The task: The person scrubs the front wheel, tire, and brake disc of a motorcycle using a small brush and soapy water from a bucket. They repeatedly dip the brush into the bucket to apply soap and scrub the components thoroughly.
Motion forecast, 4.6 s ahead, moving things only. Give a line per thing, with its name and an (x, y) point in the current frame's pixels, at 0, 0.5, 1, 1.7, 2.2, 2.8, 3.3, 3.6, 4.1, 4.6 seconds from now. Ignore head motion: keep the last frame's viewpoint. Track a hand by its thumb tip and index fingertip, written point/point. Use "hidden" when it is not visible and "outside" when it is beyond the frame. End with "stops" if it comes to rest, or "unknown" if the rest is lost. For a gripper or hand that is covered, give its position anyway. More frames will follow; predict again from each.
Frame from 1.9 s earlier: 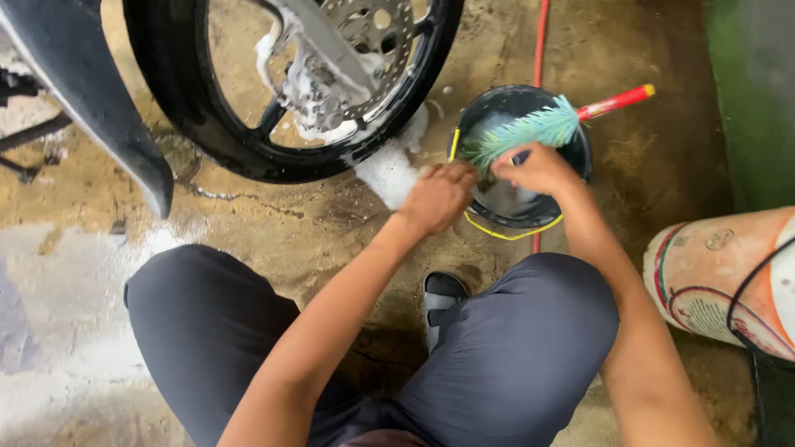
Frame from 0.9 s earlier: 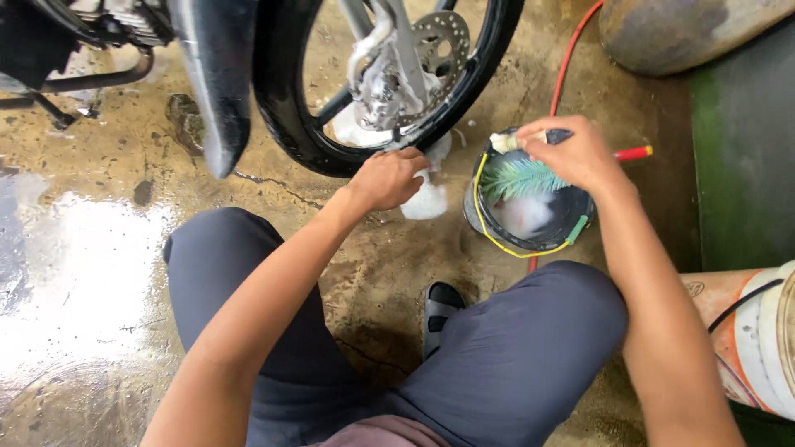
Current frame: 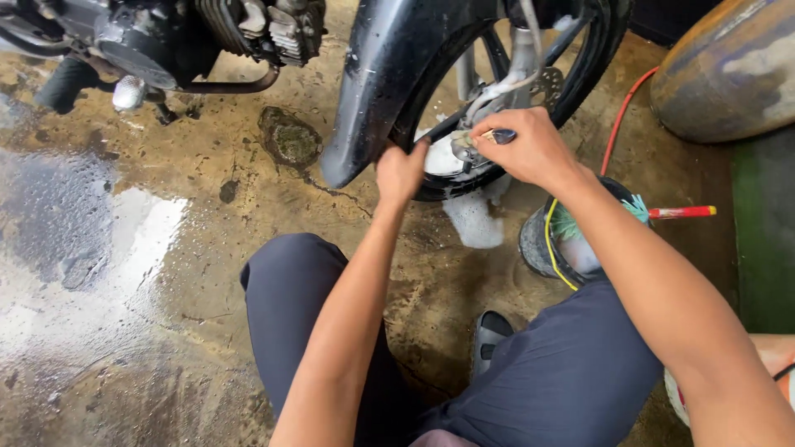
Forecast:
small paintbrush with black-tipped handle: (484, 138) (499, 122) (441, 94) (425, 104) (423, 108) (420, 119) stops
left hand: (433, 143)/(410, 161) (410, 130)/(374, 123) (417, 148)/(403, 165) (414, 153)/(401, 167) (412, 154)/(399, 168) (409, 154)/(394, 163) (408, 154)/(389, 153) (407, 153)/(390, 155) (406, 153)/(391, 161) (408, 148)/(393, 166)
right hand: (479, 147)/(475, 137) (493, 131)/(488, 114) (447, 105)/(454, 98) (446, 113)/(451, 116) (438, 115)/(444, 117) (443, 134)/(452, 140) (446, 125)/(452, 132) stops

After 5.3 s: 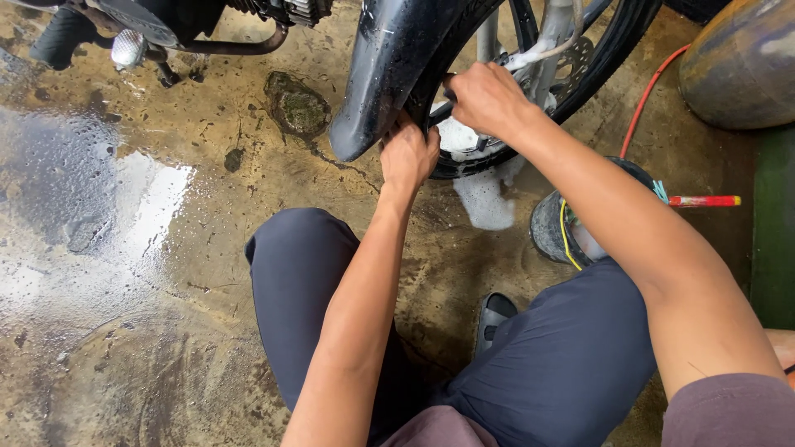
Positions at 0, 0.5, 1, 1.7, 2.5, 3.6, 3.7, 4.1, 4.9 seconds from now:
small paintbrush with black-tipped handle: (450, 89) (460, 61) (467, 52) (473, 42) (460, 59) (469, 47) (471, 45) stops
left hand: (430, 128)/(413, 139) (432, 130)/(403, 126) (429, 132)/(413, 141) (429, 135)/(411, 143) stops
right hand: (474, 96)/(472, 99) (483, 71)/(488, 79) (482, 67)/(483, 68) (471, 64)/(487, 58) (471, 80)/(487, 75) (483, 62)/(489, 65) (499, 51)/(489, 58) (485, 62)/(495, 68) (495, 46)/(496, 59)

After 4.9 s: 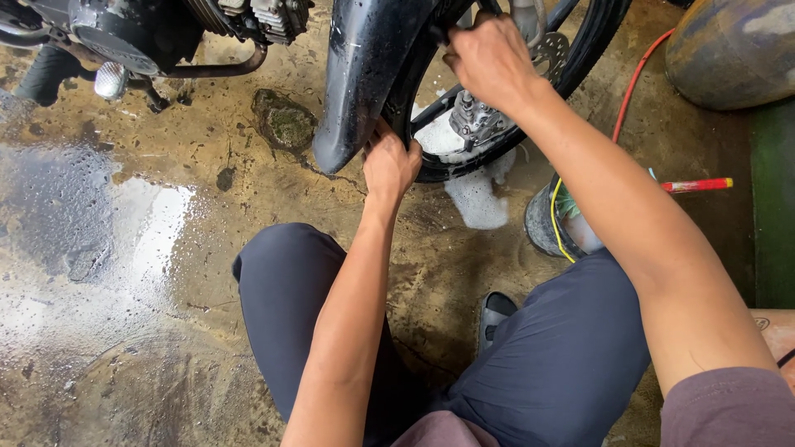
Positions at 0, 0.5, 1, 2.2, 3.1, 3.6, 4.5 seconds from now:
small paintbrush with black-tipped handle: (443, 42) (445, 43) (438, 49) (429, 54) (429, 51) (426, 59) (424, 57)
right hand: (466, 44)/(469, 57) (455, 51)/(466, 50) (457, 52)/(457, 50) (449, 64)/(458, 55) (456, 58)/(453, 44) (442, 59)/(444, 63) (435, 68)/(447, 70)

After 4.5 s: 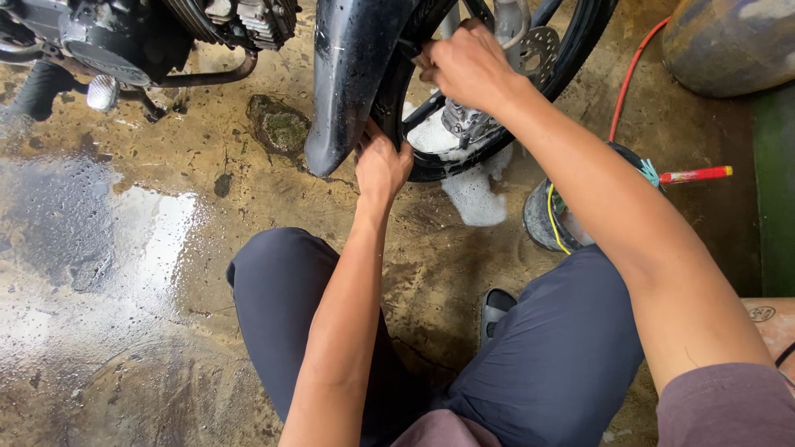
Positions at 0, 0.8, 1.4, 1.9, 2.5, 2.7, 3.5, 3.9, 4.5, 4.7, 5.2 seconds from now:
small paintbrush with black-tipped handle: (419, 57) (412, 72) (413, 91) (412, 88) (596, 117) (653, 170) (582, 230) (614, 214) (572, 145) (535, 136) (519, 145)
left hand: (402, 143)/(387, 154) (401, 142)/(387, 153) (403, 143)/(385, 150) (404, 143)/(380, 136) (513, 157)/(514, 129) (570, 189)/(582, 163) (539, 254)/(566, 222) (540, 253)/(564, 225) (524, 194)/(543, 153) (487, 169)/(501, 132) (443, 130)/(444, 86)
right hand: (430, 68)/(442, 69) (447, 71)/(445, 79) (426, 106)/(431, 95) (415, 102)/(432, 98) (594, 128)/(599, 126) (654, 178)/(653, 174) (576, 234)/(583, 242) (616, 215)/(612, 226) (608, 155)/(594, 147) (567, 147)/(555, 139) (513, 155)/(509, 145)

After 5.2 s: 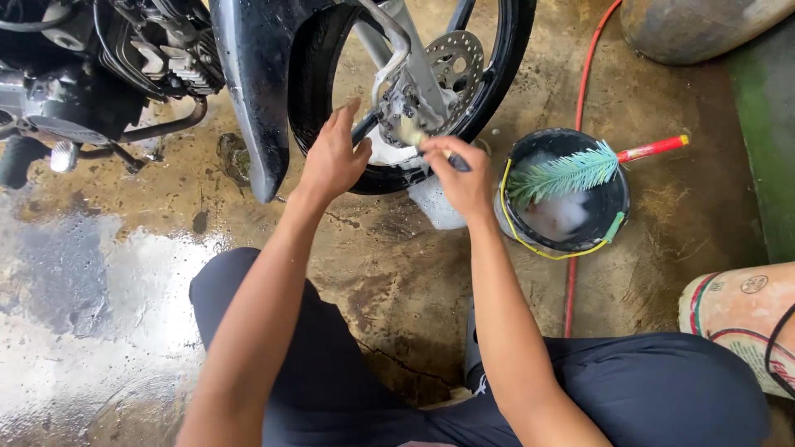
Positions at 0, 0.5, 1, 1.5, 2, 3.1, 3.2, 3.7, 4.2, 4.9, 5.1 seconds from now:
small paintbrush with black-tipped handle: (432, 145) (415, 151) (416, 147) (414, 145) (413, 153) (410, 156) (417, 149) (414, 152) (402, 153) (398, 161) (399, 155)
left hand: (365, 142)/(357, 101) (356, 122)/(363, 98) (355, 121)/(363, 95) (365, 120)/(364, 100) stops
right hand: (429, 156)/(423, 147) (414, 158)/(403, 152) (415, 154)/(403, 150) (419, 151)/(405, 147) (412, 164)/(407, 152) (409, 168)/(402, 155) (418, 163)/(413, 146) (410, 162)/(407, 148) (398, 167)/(394, 150) stops

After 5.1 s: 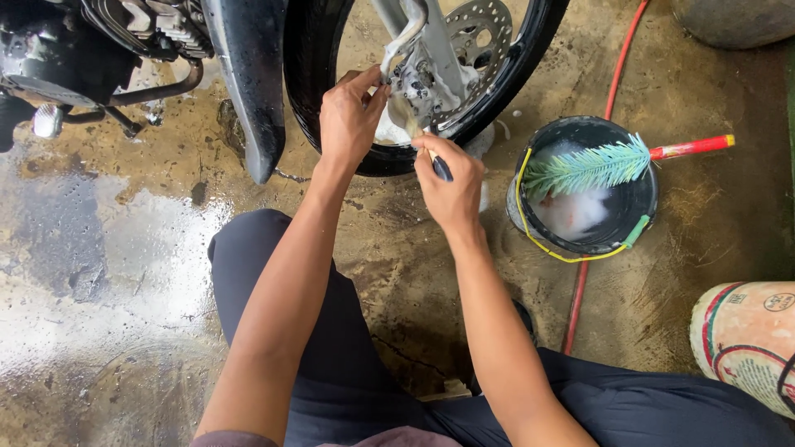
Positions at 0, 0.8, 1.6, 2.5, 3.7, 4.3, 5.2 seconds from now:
small paintbrush with black-tipped handle: (421, 139) (435, 141) (460, 131) (458, 105) (457, 107) (457, 108) (471, 117)
right hand: (420, 155)/(416, 139) (434, 150)/(426, 138) (460, 145)/(452, 130) (463, 120)/(456, 106) (464, 123)/(460, 108) (462, 118)/(456, 106) (474, 129)/(463, 117)

